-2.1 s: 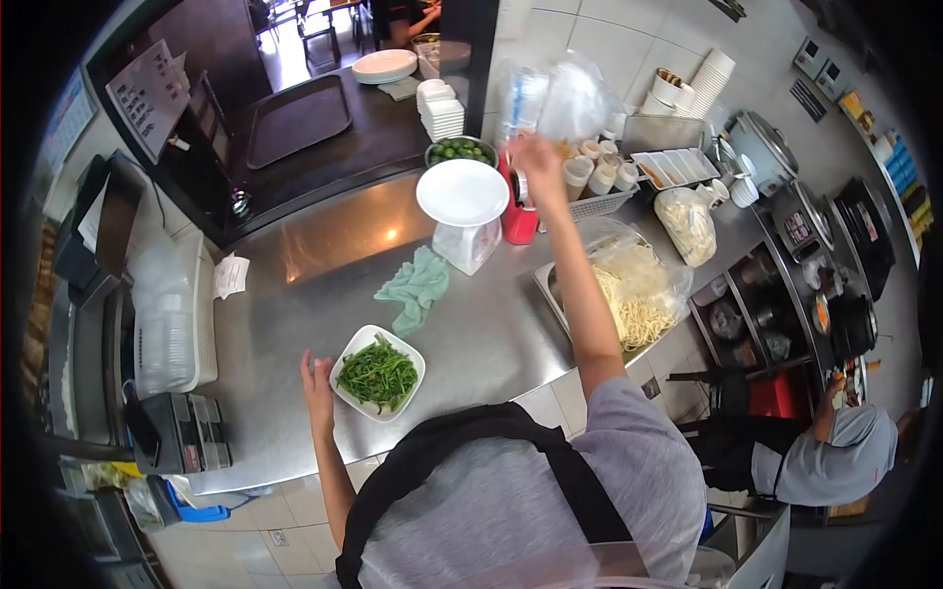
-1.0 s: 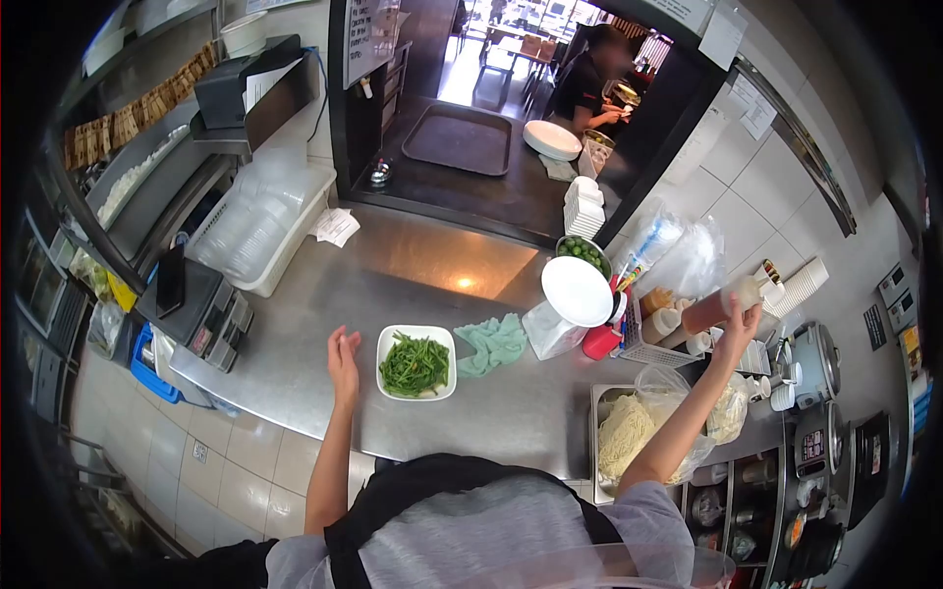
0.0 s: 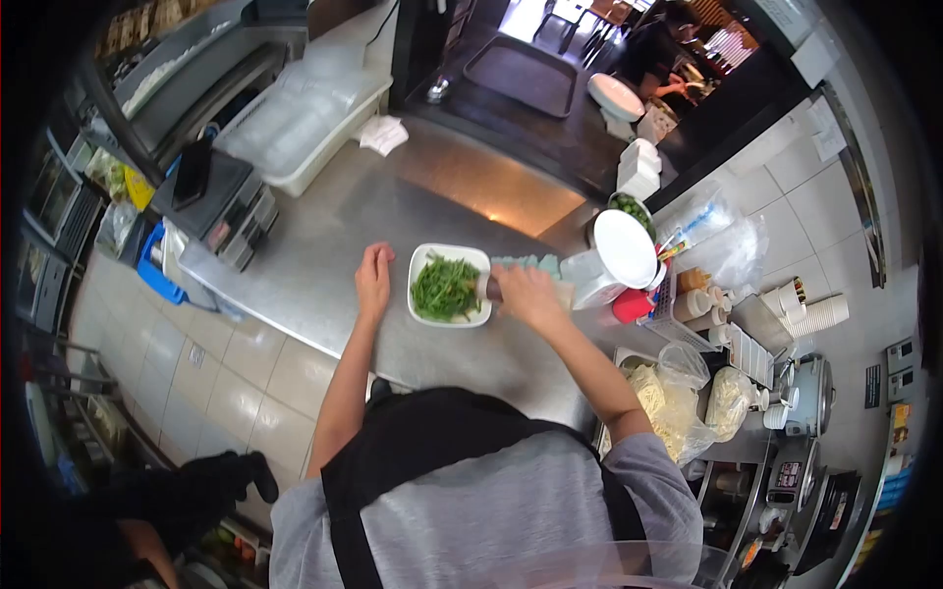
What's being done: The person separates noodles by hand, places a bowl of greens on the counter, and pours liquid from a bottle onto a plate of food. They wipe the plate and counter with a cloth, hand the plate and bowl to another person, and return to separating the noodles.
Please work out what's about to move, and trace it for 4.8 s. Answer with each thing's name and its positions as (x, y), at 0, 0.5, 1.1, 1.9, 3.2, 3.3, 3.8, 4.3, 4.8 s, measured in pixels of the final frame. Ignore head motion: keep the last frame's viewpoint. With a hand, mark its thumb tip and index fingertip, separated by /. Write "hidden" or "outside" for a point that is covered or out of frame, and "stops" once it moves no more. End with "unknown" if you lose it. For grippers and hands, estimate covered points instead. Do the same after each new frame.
squeeze bottle of brown sauce: (508, 289) (626, 300) (719, 310) (707, 329) (708, 321) stops
green cloth: (528, 269) (528, 269) (532, 293) (541, 299) (552, 349) (562, 355) (534, 322) (511, 261) (514, 276)
left hand: (381, 251)/(385, 248) (487, 238)/(491, 224) (532, 313)/(535, 311) (513, 331)/(525, 315) (542, 341)/(557, 336) (554, 341)/(572, 332) (411, 265)/(411, 251) (416, 250)/(411, 254) (413, 264)/(407, 273)
right hand: (500, 308)/(500, 277) (611, 294)/(627, 267) (704, 318)/(733, 308) (680, 337)/(704, 339) (654, 315)/(650, 298) (595, 347)/(586, 333) (532, 280)/(535, 277) (450, 248)/(449, 244) (515, 239)/(517, 234)

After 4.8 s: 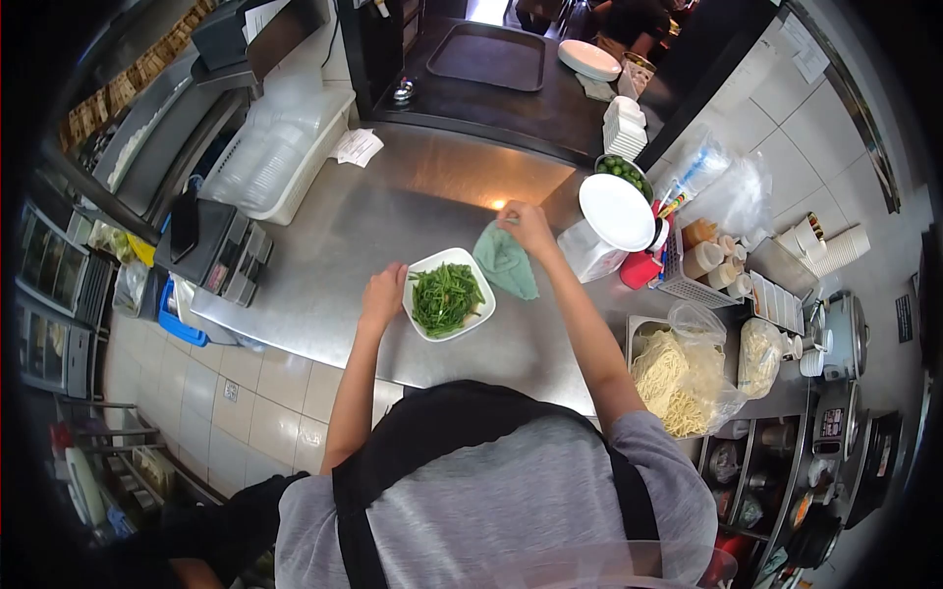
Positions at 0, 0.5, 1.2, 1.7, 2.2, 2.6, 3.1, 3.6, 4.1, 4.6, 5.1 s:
white square bowl of greens: (448, 294) (445, 293) (448, 295) (448, 294) (466, 296) (468, 295) (471, 297) (471, 303) (469, 301) (443, 288) (444, 288)
left hand: (402, 268)/(400, 278) (396, 289)/(398, 302) (417, 257)/(419, 257) (416, 259)/(418, 255) (424, 270)/(424, 272) (424, 280)/(421, 286) (438, 270)/(436, 261) (430, 280)/(429, 277) (431, 278)/(430, 274) (414, 251)/(418, 244) (416, 251)/(421, 243)
right hand: (499, 224)/(500, 219) (504, 262)/(504, 257) (439, 252)/(439, 246) (443, 259)/(443, 248) (459, 255)/(460, 244) (488, 266)/(491, 255) (480, 262)/(480, 252) (492, 266)/(495, 257) (474, 263)/(468, 257) (510, 245)/(515, 235) (486, 266)/(482, 257)

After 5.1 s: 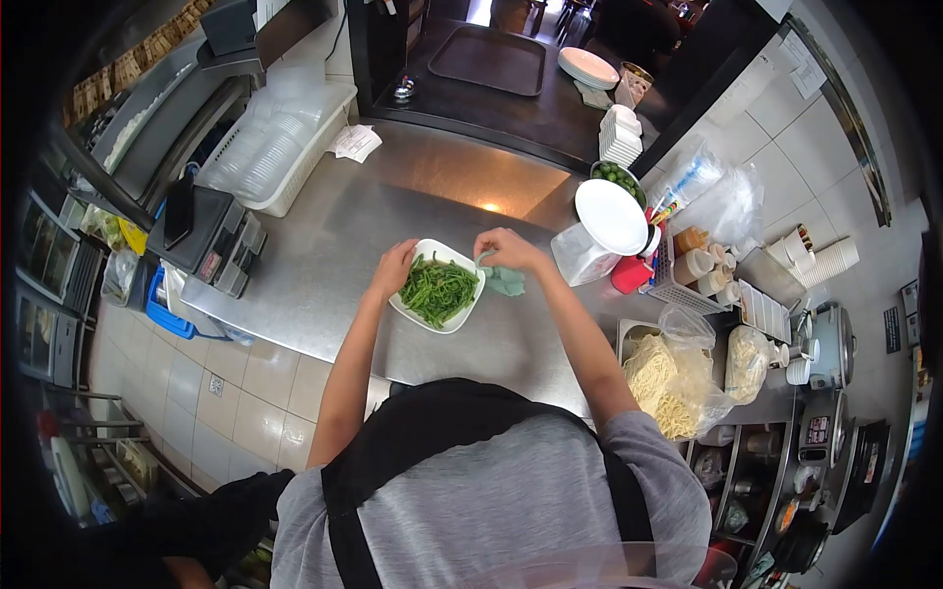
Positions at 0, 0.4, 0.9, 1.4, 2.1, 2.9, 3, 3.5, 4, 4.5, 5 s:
white square bowl of greens: (438, 286) (437, 285) (438, 283) (433, 277) (428, 272) (427, 257) stops
green cloth: (504, 274) (509, 277) (497, 275) (497, 272) (472, 313) (536, 309) (531, 318) (511, 319) (511, 309) (517, 320) (517, 317)
wooden clothespin: hidden hidden hidden hidden hidden hidden hidden hidden (111, 85) (109, 91) (376, 180)
left hand: (411, 248)/(416, 241) (404, 250)/(407, 243) (400, 254)/(402, 247) (390, 259)/(392, 251) (376, 271)/(375, 259) (505, 320)/(512, 303) (499, 318)/(513, 295) (387, 219)/(392, 198) (115, 86)/(114, 95) (107, 94)/(111, 97) (354, 171)/(351, 169)
right hand: (481, 265)/(477, 256) (486, 265)/(490, 255) (474, 261)/(481, 256) (470, 262)/(477, 254) (477, 283)/(478, 275) (562, 279)/(552, 271) (559, 281)/(559, 268) (492, 297)/(510, 270) stops

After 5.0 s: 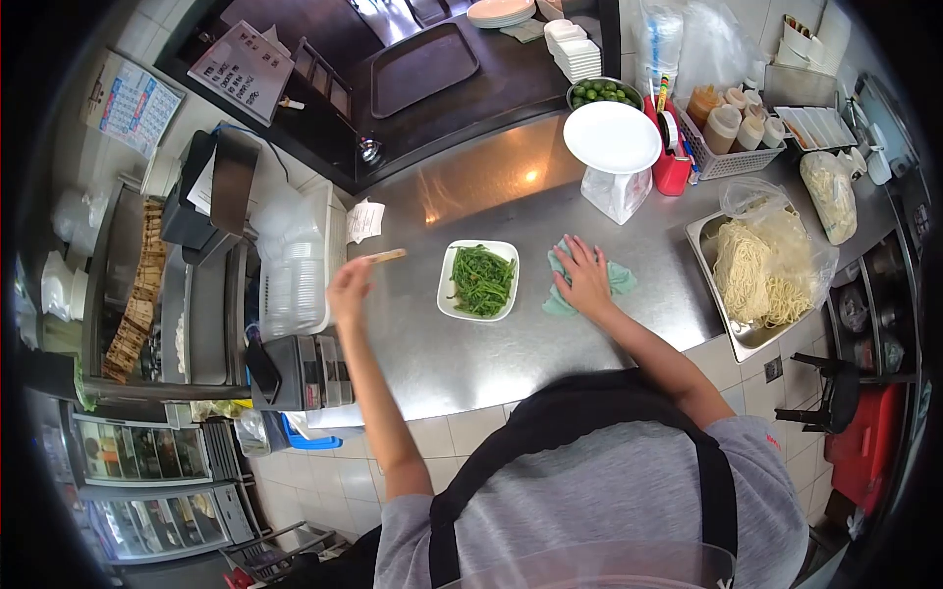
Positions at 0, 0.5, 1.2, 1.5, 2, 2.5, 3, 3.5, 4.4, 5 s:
green cloth: (588, 285) (587, 282) (572, 279) (584, 273) (629, 280) stops
wooden clothespin: (386, 256) (442, 259) stops
left hand: (364, 261)/(363, 260) (425, 250)/(419, 254) (567, 294)/(563, 280) (565, 292)/(568, 275) (781, 347)/(782, 334) (820, 351)/(822, 330) (834, 315)/(836, 307) (834, 362)/(842, 352) (781, 222)/(772, 215) (763, 230)/(759, 211)

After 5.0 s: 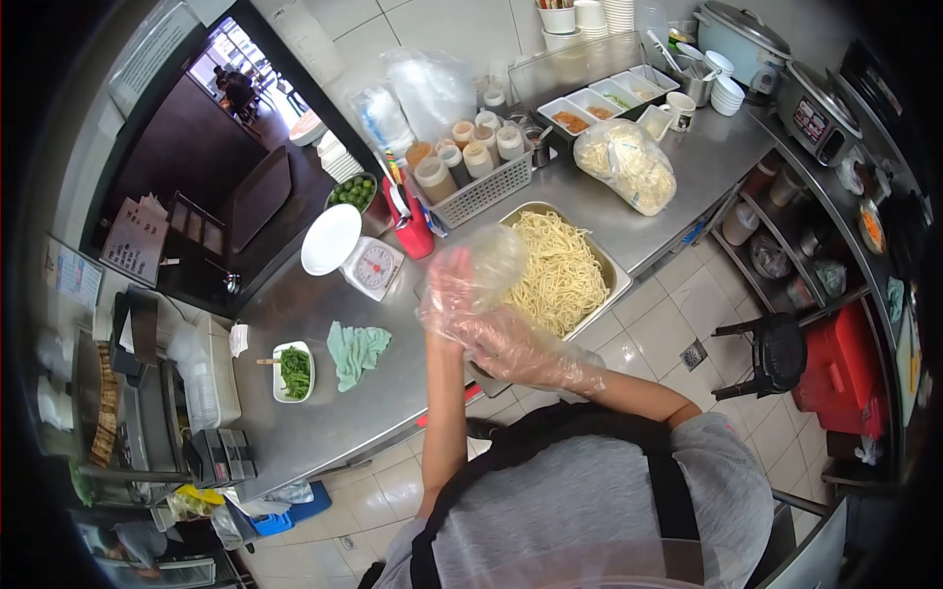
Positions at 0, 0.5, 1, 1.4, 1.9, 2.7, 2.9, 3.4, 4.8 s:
bunch of yellow noodles: (550, 272) (550, 272) (543, 273) (516, 264) (517, 274) (530, 273) stops
left hand: (433, 270)/(441, 249) (434, 281)/(436, 234) (531, 309)/(485, 244) (487, 256)/(465, 235) (483, 287)/(468, 261) (507, 262)/(477, 227) (506, 272)/(488, 248) (494, 289)/(477, 261) (485, 266)/(480, 249)
right hand: (474, 345)/(456, 319) (536, 318)/(512, 264) (545, 263)/(527, 236) (528, 264)/(511, 220) (565, 286)/(557, 254) (503, 235)/(508, 198) (515, 269)/(492, 226) (554, 281)/(531, 237) (554, 280)/(544, 232)

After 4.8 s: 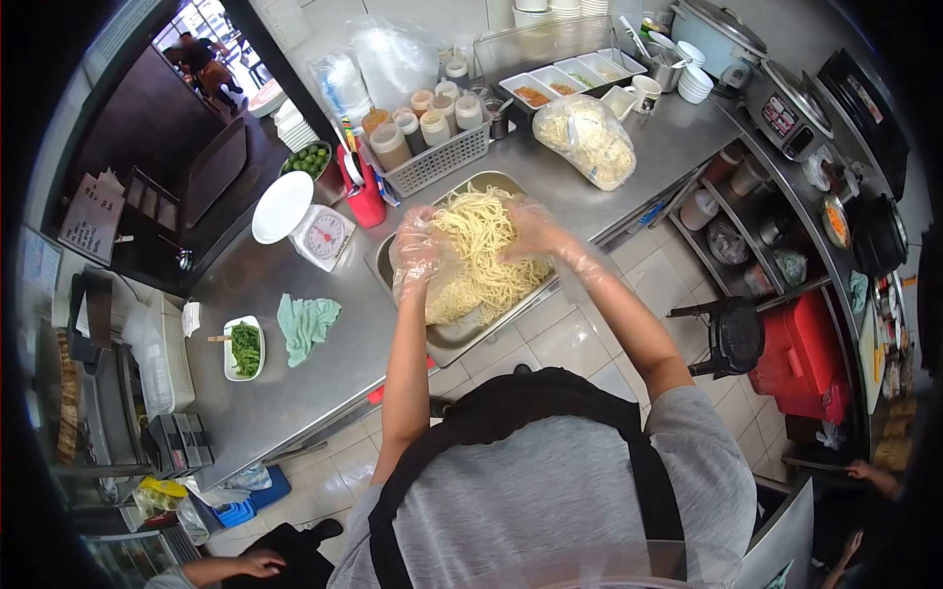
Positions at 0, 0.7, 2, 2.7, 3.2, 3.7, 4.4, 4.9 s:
bunch of yellow noodles: (477, 239) (458, 243) (462, 247) (449, 247) (442, 258) (446, 240) (454, 243) (454, 243)
left hand: (437, 232)/(432, 214) (436, 250)/(420, 224) (420, 252)/(410, 233) (414, 253)/(407, 239) (382, 258)/(373, 240) (458, 265)/(443, 235) (452, 265)/(437, 239) (441, 261)/(427, 240)
right hand: (508, 247)/(498, 199) (469, 237)/(451, 198) (484, 218)/(481, 199) (454, 219)/(449, 202) (471, 246)/(462, 224) (457, 236)/(452, 224) (457, 252)/(451, 237) (465, 273)/(460, 238)

